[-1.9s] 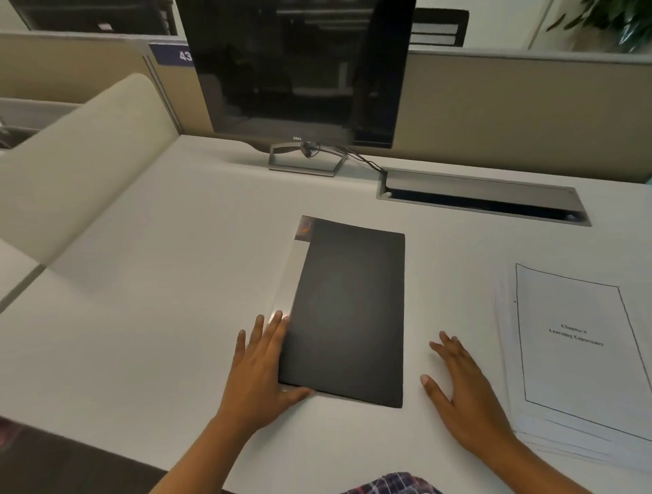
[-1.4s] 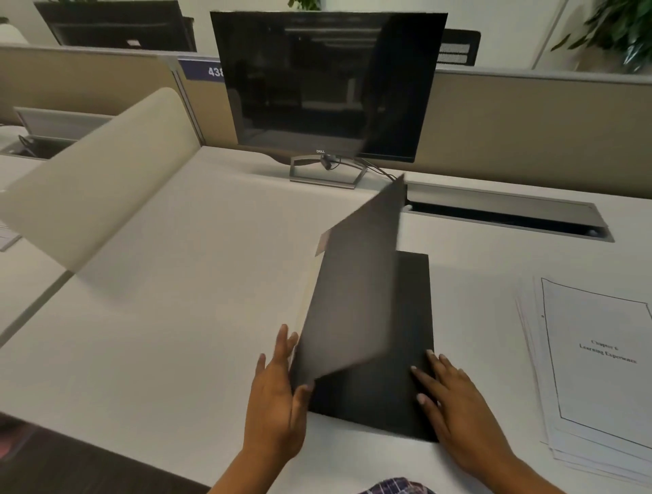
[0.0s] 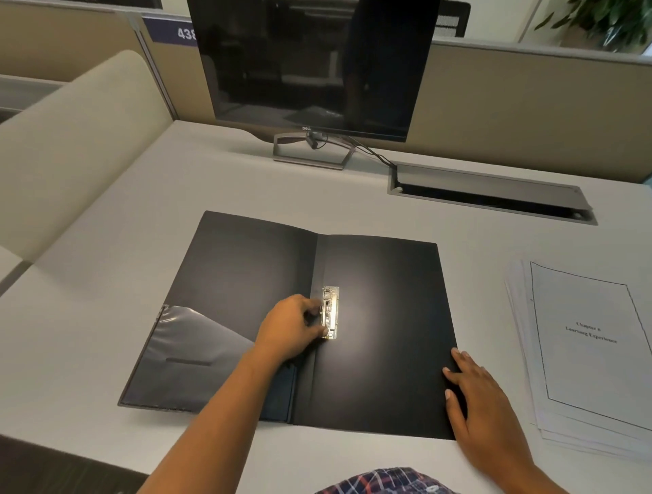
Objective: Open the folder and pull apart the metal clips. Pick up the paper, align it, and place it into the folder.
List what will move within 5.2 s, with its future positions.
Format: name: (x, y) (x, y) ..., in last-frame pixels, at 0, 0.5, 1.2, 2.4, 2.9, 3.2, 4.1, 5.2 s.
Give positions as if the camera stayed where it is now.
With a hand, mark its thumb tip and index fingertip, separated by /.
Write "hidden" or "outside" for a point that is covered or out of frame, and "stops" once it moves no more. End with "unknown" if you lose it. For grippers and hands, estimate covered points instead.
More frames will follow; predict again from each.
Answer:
black clip folder: (314, 328) (313, 330) (312, 330) (295, 325) stops
stack of printed white paper: (589, 349) (589, 349) (589, 349) (576, 350) (576, 353) (577, 329) (634, 324) (540, 305)
left hand: (324, 328)/(322, 304) (330, 334)/(330, 283) (327, 295)/(332, 294) (572, 332)/(515, 319) (559, 329)/(564, 330) (541, 315)/(557, 306) outside (519, 305)/(515, 306)
right hand: (443, 394)/(442, 371) (443, 395)/(443, 373) (443, 393)/(442, 371) (620, 386)/(650, 360) (623, 384)/(651, 358) outside/(631, 348) outside (627, 336)/(606, 316)

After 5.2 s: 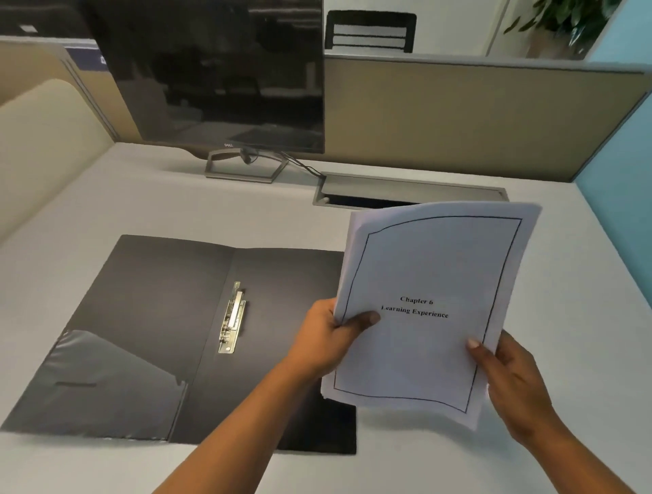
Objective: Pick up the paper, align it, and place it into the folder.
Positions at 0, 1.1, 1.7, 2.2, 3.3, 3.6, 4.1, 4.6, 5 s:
black clip folder: (209, 341) (271, 353) (272, 352) (269, 352) stops
stack of printed white paper: (421, 311) (372, 349) (350, 345) (349, 343) (343, 341) (346, 341) (346, 343) (346, 343) (341, 340)
left hand: (375, 313)/(375, 314) (285, 345)/(284, 325) (282, 344)/(281, 324) (291, 350)/(284, 327) (382, 445)/(406, 405) (398, 437)/(414, 394) (396, 439)/(416, 406) (400, 440)/(412, 397) (371, 403)/(370, 356)
right hand: (473, 339)/(460, 320) (415, 362)/(407, 355) (393, 349)/(385, 345) (388, 334)/(411, 324) (334, 273)/(317, 260) (367, 260)/(344, 242) (396, 278)/(382, 265) (401, 284)/(398, 270) (416, 326)/(413, 314)

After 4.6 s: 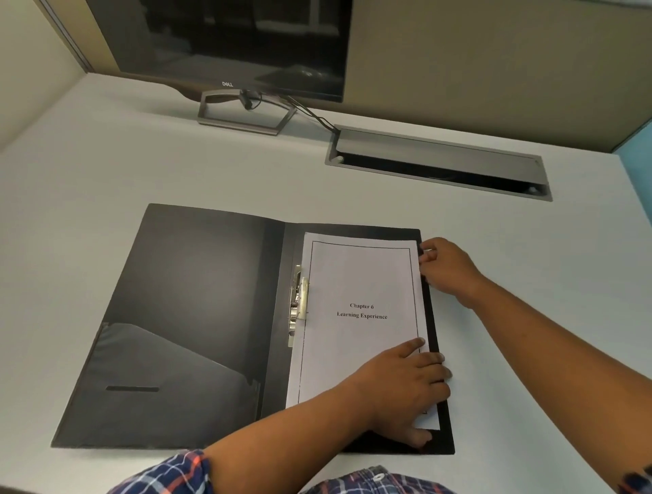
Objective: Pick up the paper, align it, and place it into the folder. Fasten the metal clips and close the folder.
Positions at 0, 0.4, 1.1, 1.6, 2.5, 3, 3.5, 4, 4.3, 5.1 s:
black clip folder: (273, 328) (273, 328) (273, 328) (273, 328) (272, 332) (270, 331) (273, 333) (274, 334) (272, 332) (344, 346)
stack of printed white paper: (362, 324) (361, 324) (361, 325) (361, 323) (360, 323) (361, 322) (361, 322) (360, 322) (361, 324) (390, 350)
left hand: (420, 430)/(434, 385) (394, 396)/(393, 343) (401, 428)/(402, 375) (431, 428)/(457, 382) (289, 277)/(293, 263) (283, 301)/(289, 295) (296, 331)/(265, 348) (289, 333)/(263, 348) (184, 307)/(150, 301) (307, 277)/(323, 286)
right hand: (426, 263)/(422, 246) (443, 312)/(440, 297) (438, 316)/(433, 302) (415, 251)/(396, 232) (417, 326)/(418, 309) (419, 331)/(419, 312) (418, 336)/(419, 313) (418, 335)/(420, 313) (420, 336)/(419, 314) (439, 307)/(413, 304)

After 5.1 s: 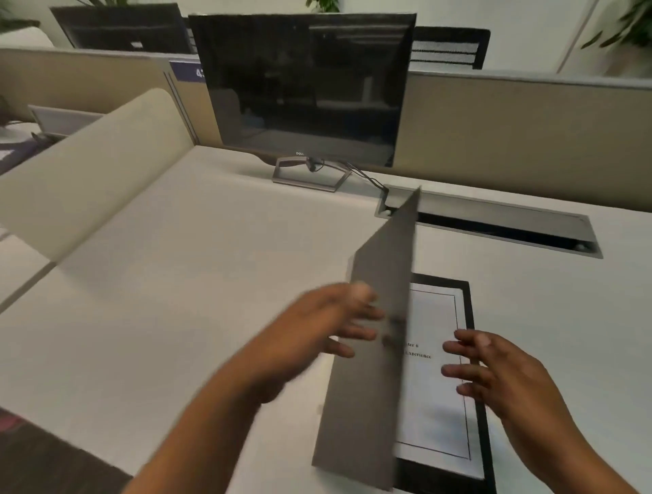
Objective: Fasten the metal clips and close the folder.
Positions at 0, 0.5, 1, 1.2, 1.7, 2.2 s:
black clip folder: (392, 362) (416, 366) (353, 307) (320, 267) (294, 241) (295, 248)
left hand: (368, 293)/(377, 305) (375, 407)/(343, 394) (293, 314)/(291, 300) (268, 271)/(263, 263) (254, 251)/(247, 246) (263, 249)/(241, 247)
right hand: (477, 335)/(454, 333) (482, 430)/(481, 396) (417, 346)/(404, 330) (384, 297)/(371, 287) (337, 266)/(334, 265) (327, 271)/(346, 264)

